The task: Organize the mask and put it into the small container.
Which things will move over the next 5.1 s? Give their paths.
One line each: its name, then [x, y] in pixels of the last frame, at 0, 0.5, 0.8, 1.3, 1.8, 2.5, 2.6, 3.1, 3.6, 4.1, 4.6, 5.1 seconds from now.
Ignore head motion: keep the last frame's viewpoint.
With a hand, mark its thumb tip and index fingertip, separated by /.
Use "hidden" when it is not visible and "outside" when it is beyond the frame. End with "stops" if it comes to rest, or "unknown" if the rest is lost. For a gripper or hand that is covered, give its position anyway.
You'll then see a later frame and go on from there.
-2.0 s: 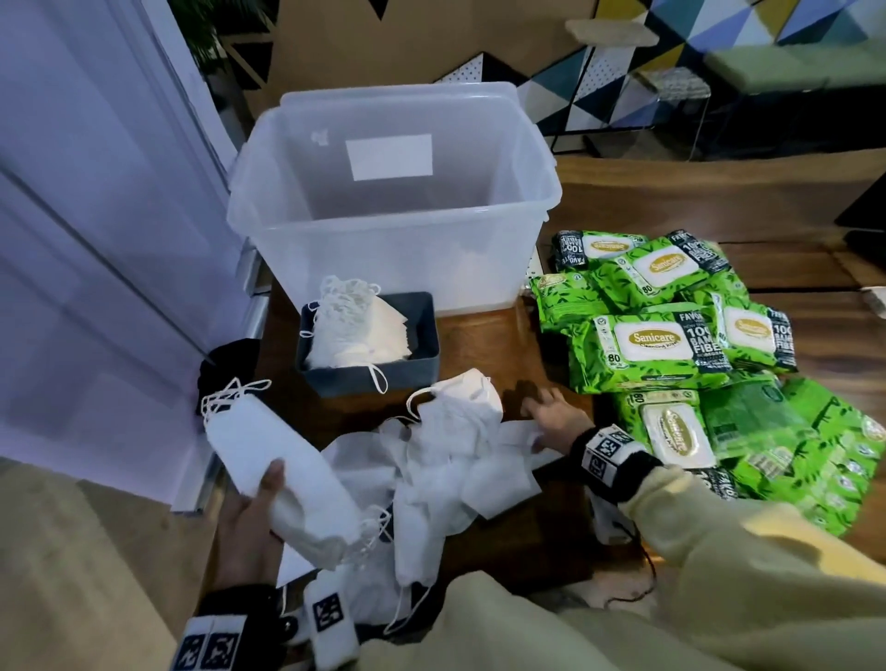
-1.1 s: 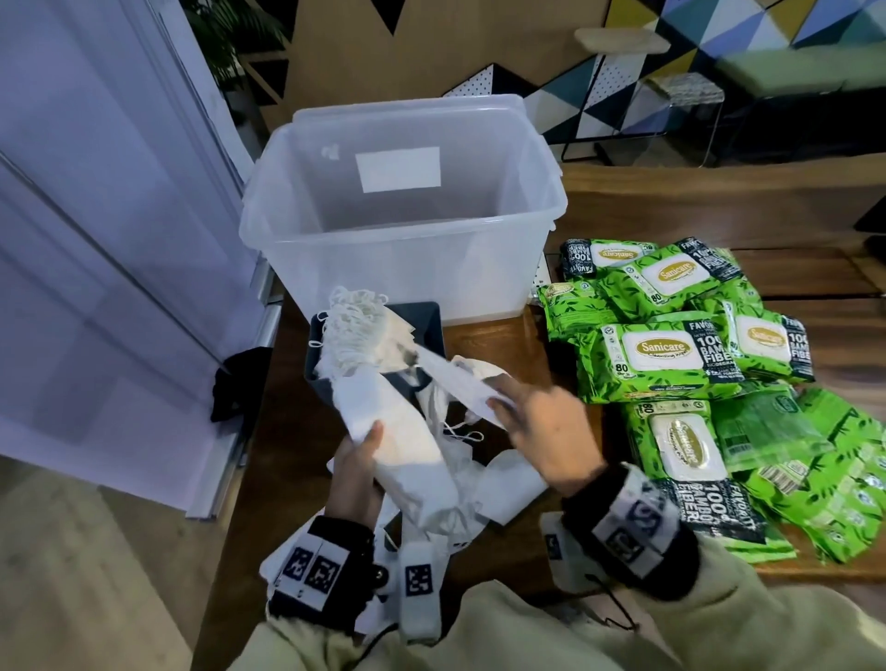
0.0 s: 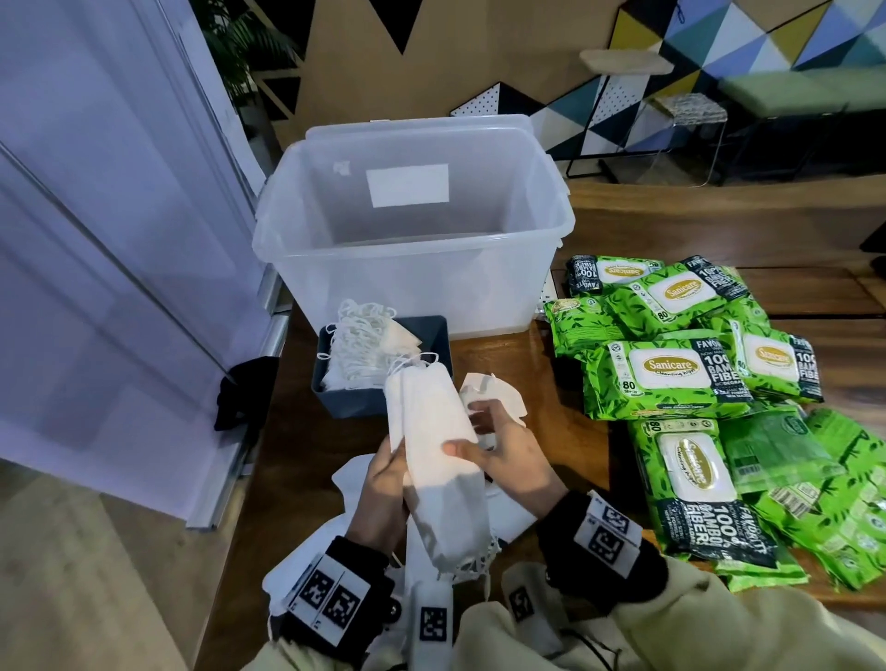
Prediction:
stack of long white masks: [436, 468] [425, 476] [421, 490] [440, 483] [432, 480] [331, 458] [278, 478] [244, 489] [243, 491] [367, 486] [389, 487] [391, 483]
long white mask: [443, 463] [501, 444] [540, 388] [447, 478] [435, 476] hidden hidden hidden hidden hidden hidden hidden
long white mask: hidden hidden hidden hidden hidden hidden [373, 490] [371, 489] [384, 408] [396, 424] [391, 482] [390, 475]
left hand: [408, 448]/[419, 428] [404, 446]/[415, 438] [402, 459]/[412, 456] [405, 449]/[427, 444] [407, 432]/[433, 442] [313, 444]/[327, 439] [266, 457]/[278, 452] [226, 470]/[236, 460] [227, 470]/[236, 462] [370, 462]/[378, 443] [348, 437]/[387, 446] [408, 480]/[393, 456]
right hand: [442, 430]/[466, 410] [515, 415]/[523, 404] [557, 370]/[565, 355] [451, 481]/[444, 450] [439, 477]/[433, 440] [415, 457]/[403, 437] [426, 476]/[407, 467] [351, 550]/[327, 515] [400, 411]/[409, 409] [411, 422]/[409, 390] [397, 462]/[399, 421] [393, 412]/[398, 382]

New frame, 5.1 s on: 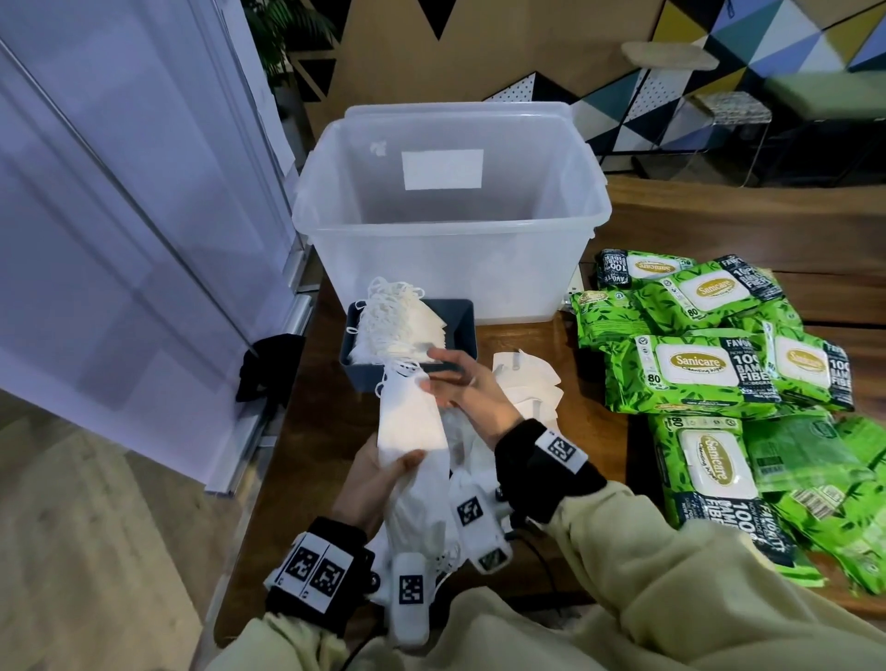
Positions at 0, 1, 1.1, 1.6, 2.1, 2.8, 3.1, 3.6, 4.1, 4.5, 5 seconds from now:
stack of long white masks: [415, 454] [323, 397] [318, 402] [317, 419] [393, 423] [405, 425] [425, 434] [405, 431] [332, 424] [294, 408] [284, 408]
long white mask: [453, 521] [453, 521] [457, 521] [463, 459] [474, 383] [448, 372] [423, 419] [407, 424] hidden hidden hidden
left hand: [434, 450]/[417, 429] [327, 384]/[317, 370] [324, 389]/[313, 374] [321, 409]/[309, 392] [410, 415]/[390, 398] [425, 412]/[410, 387] [408, 424]/[424, 415] [399, 413]/[406, 408] [321, 408]/[322, 402] [281, 398]/[275, 392] [268, 392]/[269, 385]
right hand: [421, 386]/[426, 358] [421, 472]/[410, 456] [433, 489]/[417, 451] [468, 444]/[466, 437] [481, 355]/[488, 343] [447, 353]/[458, 339] [420, 392]/[429, 365] [402, 400]/[415, 383] [383, 498]/[385, 489] [397, 486]/[396, 499] [405, 496]/[396, 502]

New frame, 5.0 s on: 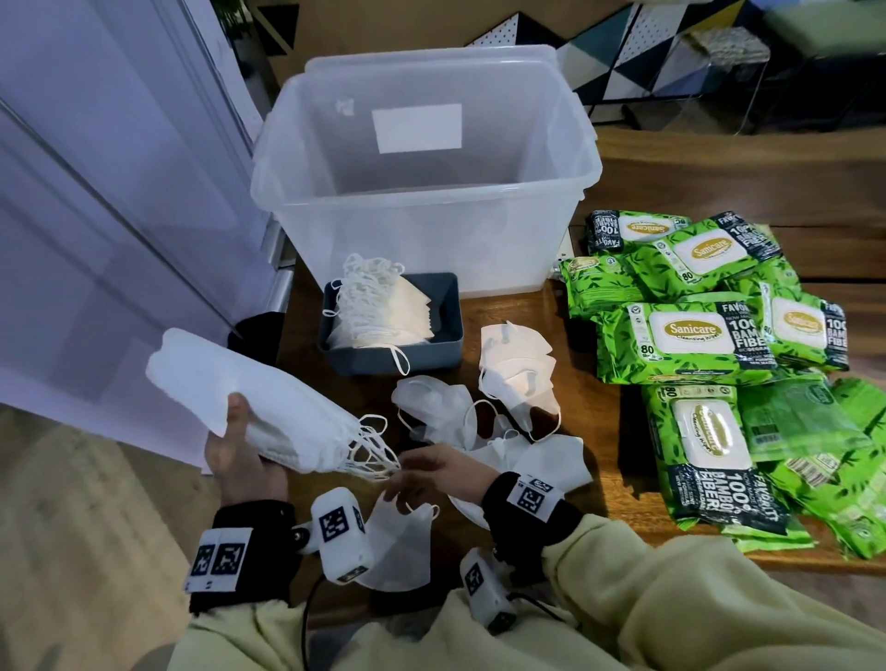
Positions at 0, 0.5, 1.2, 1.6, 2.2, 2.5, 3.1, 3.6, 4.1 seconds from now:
stack of long white masks: [256, 404] [363, 394] [406, 416] [390, 393] [374, 378] [365, 372] [343, 365] [334, 372] [364, 377]
left hand: [236, 389]/[239, 380] [358, 374]/[367, 366] [411, 404]/[413, 388] [390, 382]/[400, 374] [367, 350]/[369, 348] [363, 342]/[357, 336] [351, 335]/[332, 329] [334, 346]/[330, 340] [365, 356]/[367, 348]
right hand: [392, 485]/[384, 492] [379, 350]/[375, 369] [410, 294]/[415, 292] [386, 310]/[399, 320] [383, 345]/[376, 349] [372, 367]/[378, 342] [388, 452]/[388, 366] [374, 451]/[375, 369] [363, 389]/[356, 342]

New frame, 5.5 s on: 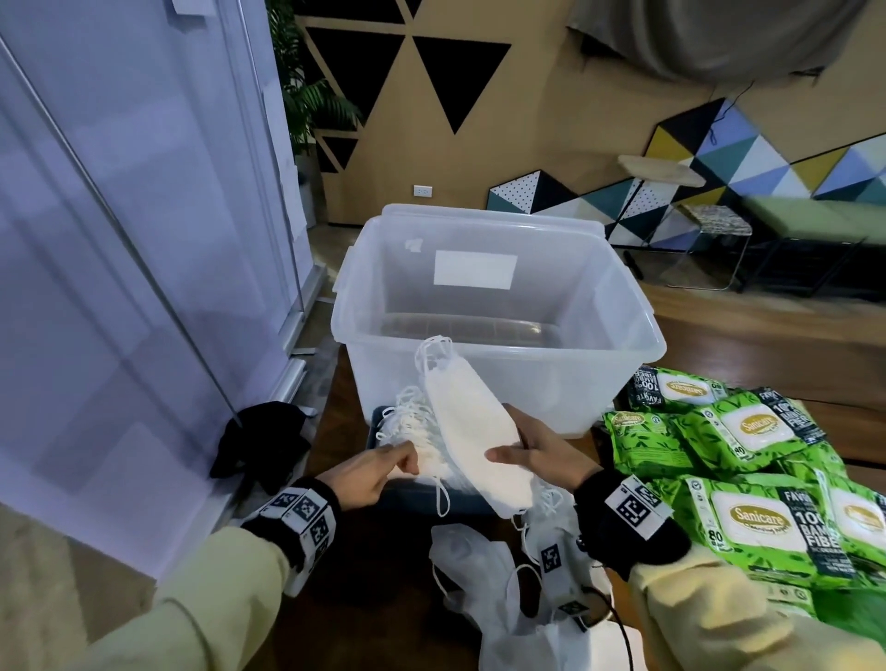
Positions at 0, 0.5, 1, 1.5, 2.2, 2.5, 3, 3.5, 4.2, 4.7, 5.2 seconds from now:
stack of long white masks: [476, 432] [476, 427] [419, 440] [414, 469] [423, 475] [432, 477] [433, 479] stops
white cone-fold mask: outside outside outside outside outside outside outside outside outside outside [468, 637]
left hand: [374, 474]/[414, 470] [402, 484]/[443, 448] [399, 419]/[404, 421] [427, 452]/[420, 421] [400, 483]/[402, 442] [396, 481]/[406, 460] [396, 476]/[407, 464] [388, 459]/[391, 460] [384, 529]/[396, 508] outside [471, 623]/[489, 604]
right hand: [487, 454]/[478, 420] [486, 447]/[481, 416] [454, 464]/[440, 424] [457, 471]/[428, 439] [459, 469]/[439, 454] [469, 481]/[447, 458] [477, 485]/[467, 470] [489, 481]/[479, 474] [514, 496]/[497, 493] [527, 573]/[512, 575] [478, 670]/[457, 599]

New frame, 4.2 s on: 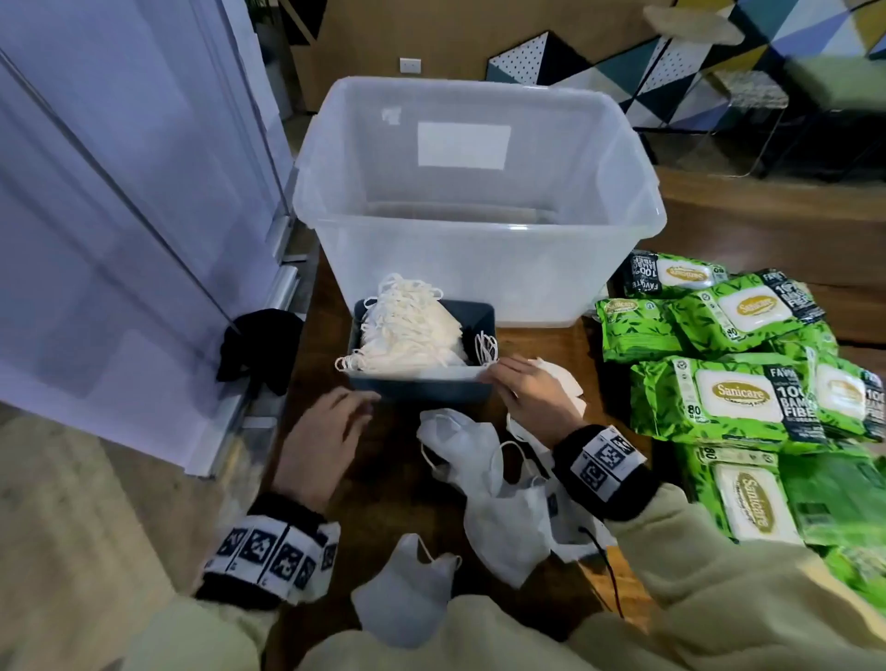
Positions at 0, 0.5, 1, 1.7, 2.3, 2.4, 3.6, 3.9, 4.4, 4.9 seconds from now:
white cone-fold mask: [404, 595] [411, 606] [466, 530] [425, 486] [441, 481] [442, 480] [391, 490] [384, 491] [406, 506] [446, 506]
white cone-fold mask: [507, 533] [507, 533] [507, 533] [501, 530] [478, 467] [473, 452] hidden hidden hidden hidden
white cone-fold mask: hidden hidden hidden hidden [504, 557] [504, 557] [504, 557] [499, 560] [500, 553] [467, 507]
left hand: [366, 412]/[377, 393] [377, 598]/[369, 567] [449, 488]/[467, 472] [395, 469]/[396, 473] [410, 475]/[432, 445] [414, 466]/[436, 442] [359, 454]/[378, 455] [352, 455]/[371, 451] [377, 466]/[397, 464] [406, 457]/[440, 459]
right hand: [496, 380]/[479, 378] [508, 448]/[494, 450] [456, 525]/[438, 469] [499, 516]/[497, 484] [510, 469]/[502, 477] [507, 457]/[518, 486] [511, 465]/[506, 457] [477, 533]/[452, 497] [472, 517]/[462, 476] [432, 455]/[450, 447]

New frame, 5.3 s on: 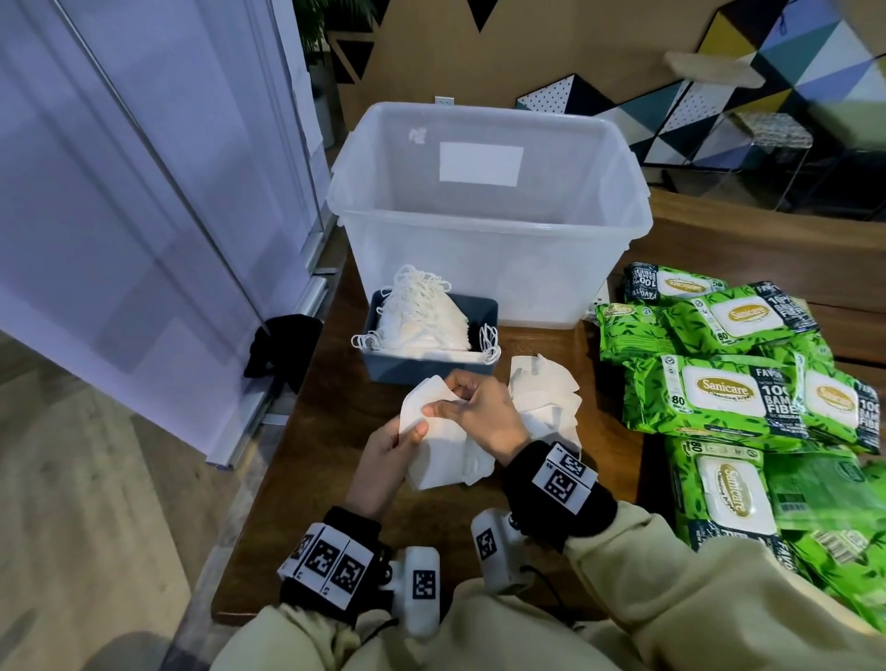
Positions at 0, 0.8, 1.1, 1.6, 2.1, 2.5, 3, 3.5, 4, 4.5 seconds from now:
white cone-fold mask: [431, 433] [367, 441] [368, 443] [356, 441] [394, 440] [400, 419] [405, 413] [376, 430] [360, 430] [398, 429]
white cone-fold mask: [467, 417] [467, 417] [462, 427] [462, 416] [456, 384] [407, 409] [408, 398] hidden hidden hidden
white cone-fold mask: hidden hidden hidden hidden [472, 444] [472, 444] [472, 444] [472, 444] [459, 440] [464, 467]
left hand: [423, 422]/[438, 427] [343, 429]/[360, 430] [346, 433]/[361, 430] [336, 431]/[354, 432] [379, 427]/[397, 432] [386, 415]/[409, 409] [383, 407]/[411, 404] [356, 422]/[369, 415] [339, 422]/[354, 414] [381, 414]/[393, 408]
right hand: [419, 405]/[437, 402] [500, 432]/[499, 426] [472, 393]/[485, 400] [478, 400]/[483, 399] [466, 395]/[469, 397] [403, 438]/[410, 444] [405, 444]/[402, 439] [447, 424]/[439, 421] [478, 450]/[494, 431] [464, 469]/[444, 444]

